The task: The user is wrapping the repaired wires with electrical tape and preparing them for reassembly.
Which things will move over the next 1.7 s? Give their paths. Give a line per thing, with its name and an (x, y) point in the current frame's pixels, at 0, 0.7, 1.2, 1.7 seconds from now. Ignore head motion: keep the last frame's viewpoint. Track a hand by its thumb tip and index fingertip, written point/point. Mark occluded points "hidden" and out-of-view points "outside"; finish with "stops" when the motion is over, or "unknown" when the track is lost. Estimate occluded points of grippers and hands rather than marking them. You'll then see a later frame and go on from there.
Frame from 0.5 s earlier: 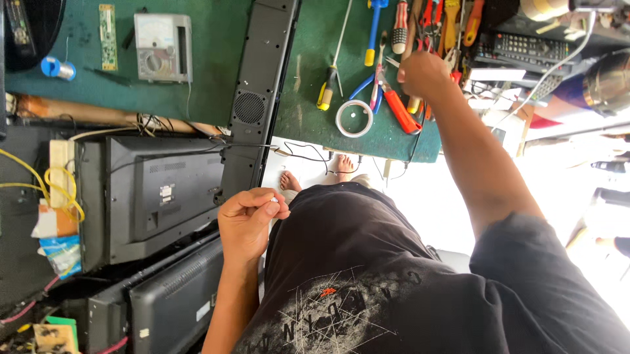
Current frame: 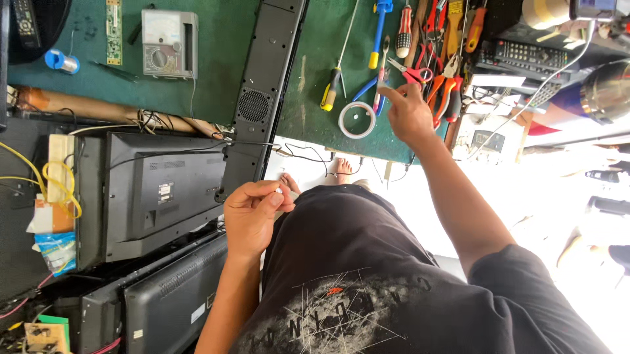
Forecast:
small white plastic piece: (279, 191) (297, 201) (292, 209) (297, 208)
red utility knife: (390, 133) (356, 205) (350, 217) (357, 215)
left hand: (279, 196)/(275, 188) (294, 208)/(291, 197) (291, 217)/(289, 205) (296, 215)/(293, 203)
right hand: (394, 108)/(381, 90) (343, 218)/(333, 202) (318, 236)/(309, 222) (325, 233)/(314, 220)

